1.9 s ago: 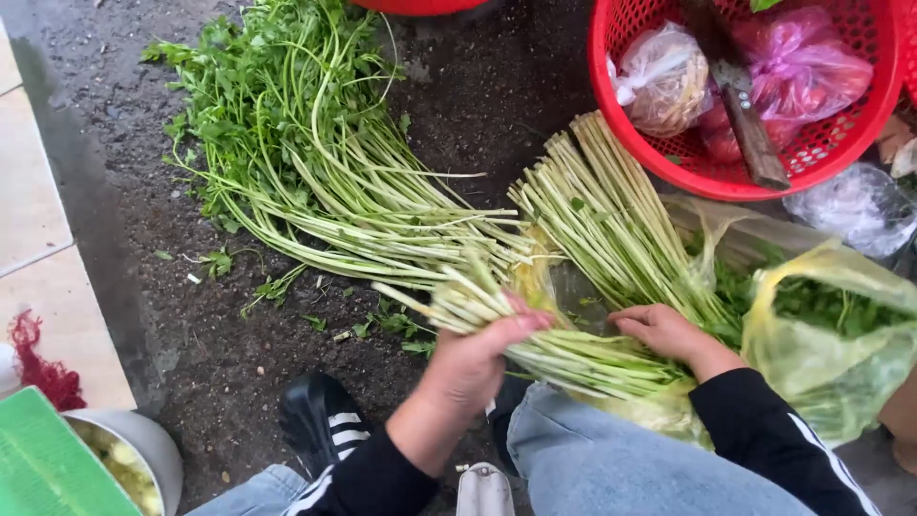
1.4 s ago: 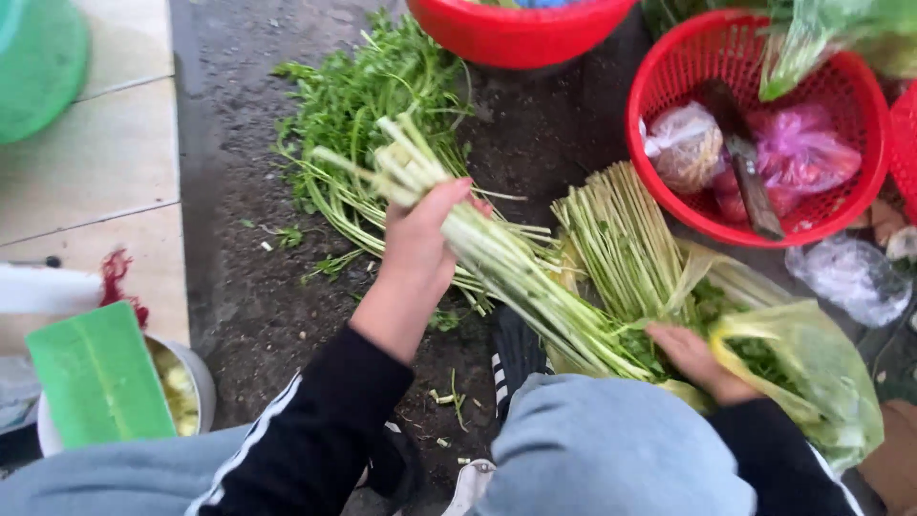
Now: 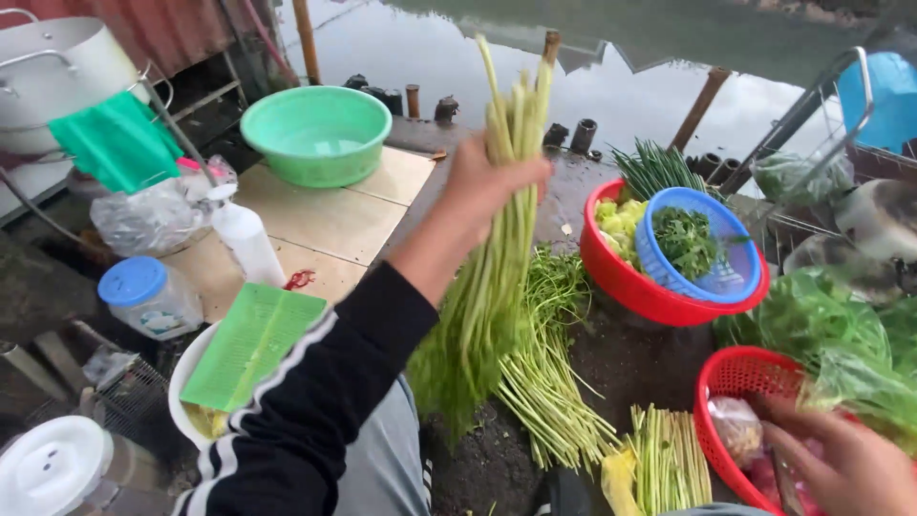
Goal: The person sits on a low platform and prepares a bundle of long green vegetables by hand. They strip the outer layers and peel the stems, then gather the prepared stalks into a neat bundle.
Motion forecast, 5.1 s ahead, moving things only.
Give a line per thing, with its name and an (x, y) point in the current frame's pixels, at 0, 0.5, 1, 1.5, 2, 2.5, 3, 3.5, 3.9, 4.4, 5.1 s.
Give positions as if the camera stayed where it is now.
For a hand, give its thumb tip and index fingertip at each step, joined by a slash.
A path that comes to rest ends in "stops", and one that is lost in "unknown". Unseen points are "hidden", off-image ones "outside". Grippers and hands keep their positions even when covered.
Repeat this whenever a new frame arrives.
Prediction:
large bunch of long leafy green stalks: (491, 258) (524, 316) (499, 319) (504, 320) (513, 327) (525, 326) (520, 338) (514, 342) stops
left hand: (550, 177)/(539, 159) (542, 287)/(526, 235) (537, 294)/(531, 287) (540, 298)/(537, 283) (550, 307)/(548, 295) (569, 317)/(569, 308) (556, 326)/(558, 319) (549, 327)/(545, 312) (547, 334)/(544, 318) stops
right hand: (742, 429)/(752, 391) (493, 347)/(500, 314) (503, 345)/(507, 341) (555, 287)/(552, 290) (563, 275)/(558, 280) (591, 260)/(587, 260) (572, 269)/(580, 262) (590, 262)/(590, 265) (588, 259)/(589, 264) (602, 260)/(602, 271) (620, 260)/(621, 262)

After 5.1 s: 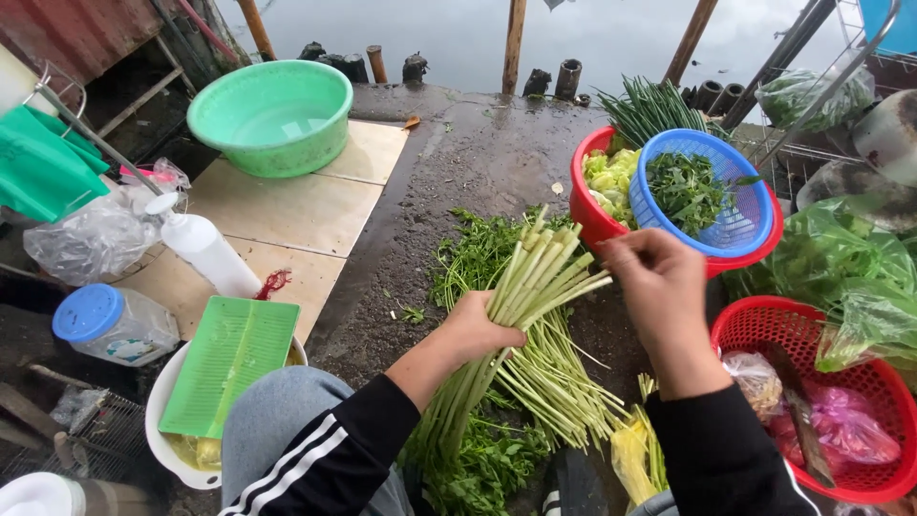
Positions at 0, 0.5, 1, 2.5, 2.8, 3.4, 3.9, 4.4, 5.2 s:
large bunch of long leafy green stalks: (484, 355) (486, 341) (490, 340) (482, 336) (474, 329) (492, 352) (492, 351) (485, 339) (483, 341)
small bundle of sorted green stalks: hidden (544, 267) (564, 322) (552, 322) (563, 309) (558, 313) (567, 310) (570, 320) (571, 323)
left hand: (524, 340)/(523, 322) (522, 316)/(523, 302) (525, 311)/(522, 302) (526, 317)/(519, 300) (514, 305)/(506, 286) (543, 323)/(536, 304) (539, 318)/(533, 308) (524, 300)/(519, 294) (524, 302)/(514, 288)
right hand: (605, 246)/(606, 248) (534, 279)/(540, 259) (541, 260)/(542, 262) (547, 257)/(538, 279) (573, 245)/(554, 269) (572, 247)/(555, 271) (593, 241)/(574, 262) (511, 298)/(525, 290) (544, 268)/(543, 278)

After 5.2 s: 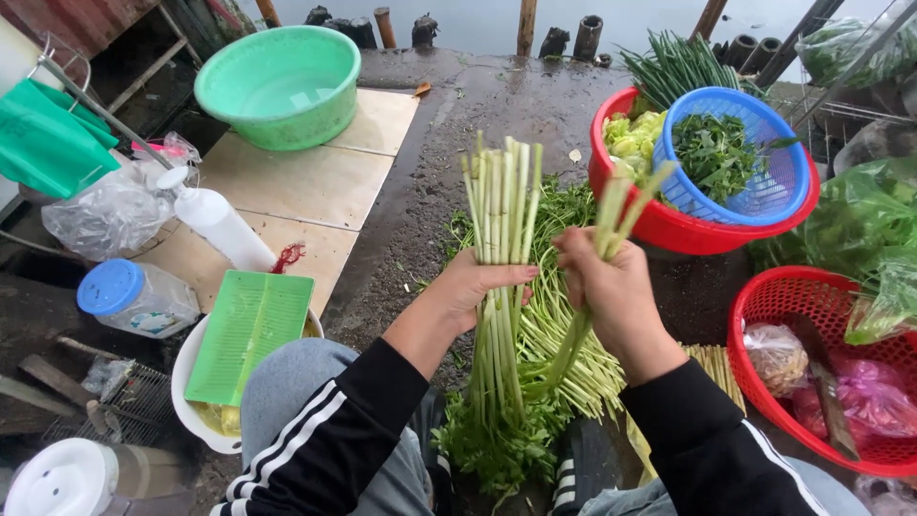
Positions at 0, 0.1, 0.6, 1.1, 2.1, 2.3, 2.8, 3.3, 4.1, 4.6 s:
left hand: (540, 272)/(530, 257) (548, 286)/(540, 266) (543, 293)/(539, 274) (539, 289)/(533, 270) (535, 306)/(539, 271) (534, 303)/(535, 271) (551, 301)/(542, 274) (540, 290)/(526, 267) (542, 302)/(539, 282) (546, 287)/(539, 275)
right hand: (562, 236)/(561, 247) (539, 251)/(543, 259) (559, 234)/(561, 245) (546, 244)/(560, 259) (518, 284)/(524, 273) (541, 260)/(548, 263) (529, 261)/(540, 258) (549, 238)/(562, 250) (555, 249)/(551, 241) (551, 236)/(575, 264)

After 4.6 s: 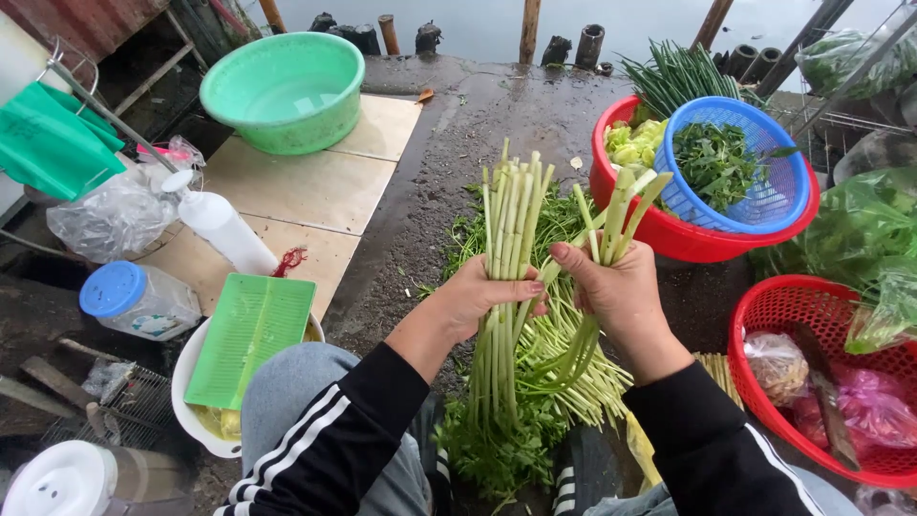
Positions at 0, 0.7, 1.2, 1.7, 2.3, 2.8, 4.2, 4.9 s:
right hand: (553, 245)/(576, 273) (573, 228)/(570, 241) (539, 257)/(547, 267) (580, 230)/(586, 257) (577, 235)/(584, 256) (574, 233)/(570, 233) (542, 266)/(554, 270) (550, 255)/(561, 271)

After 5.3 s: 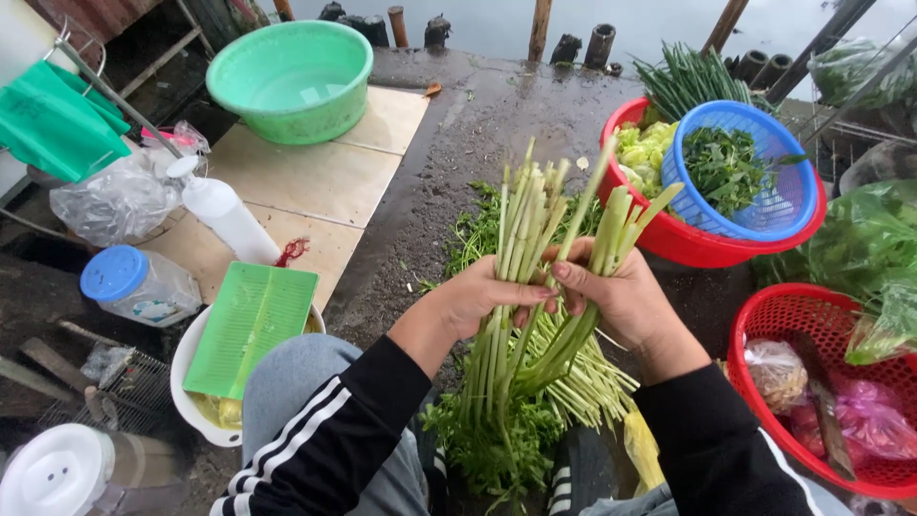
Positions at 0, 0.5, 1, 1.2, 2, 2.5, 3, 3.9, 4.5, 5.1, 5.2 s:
left hand: (560, 295)/(557, 293) (549, 302)/(544, 295) (557, 303)/(561, 298) (545, 285)/(553, 276) (554, 298)/(560, 288) (551, 303)/(565, 287) (547, 280)/(549, 269) (547, 270)/(542, 268) (530, 251)/(526, 251) (542, 265)/(537, 264) (541, 262)/(534, 260)
right hand: (546, 268)/(545, 255) (590, 226)/(589, 244) (559, 243)/(569, 239) (589, 233)/(595, 231) (565, 240)/(577, 244) (577, 235)/(578, 225) (585, 230)/(589, 231) (586, 222)/(598, 220) (575, 240)/(579, 254) (582, 227)/(590, 259) (588, 227)/(589, 255)

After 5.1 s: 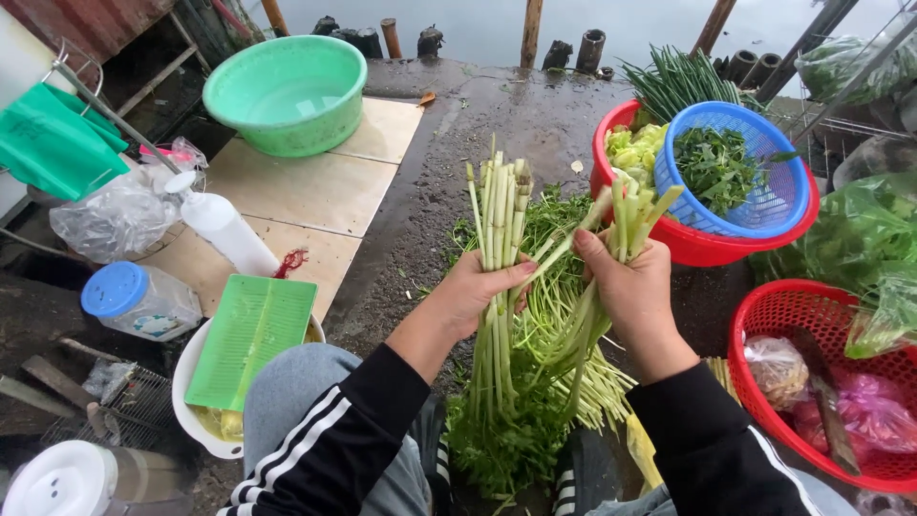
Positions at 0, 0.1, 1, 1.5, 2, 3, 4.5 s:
large bunch of long leafy green stalks: (494, 312) (492, 312) (482, 307) (475, 302) (479, 304) (475, 308) (493, 315)
small bundle of sorted green stalks: (600, 295) (601, 295) (593, 299) (599, 300) (569, 308) (590, 299) (585, 307)
left hand: (536, 268)/(532, 268) (535, 266)/(529, 264) (530, 275)/(525, 271) (520, 267)/(517, 261) (523, 264)/(517, 258) (518, 266)/(511, 264) (540, 280)/(538, 275)
right hand: (574, 230)/(583, 262) (580, 229)/(582, 257) (561, 252)/(558, 248) (572, 256)/(565, 256) (524, 269)/(528, 255) (556, 245)/(565, 246) (543, 249)/(562, 286)

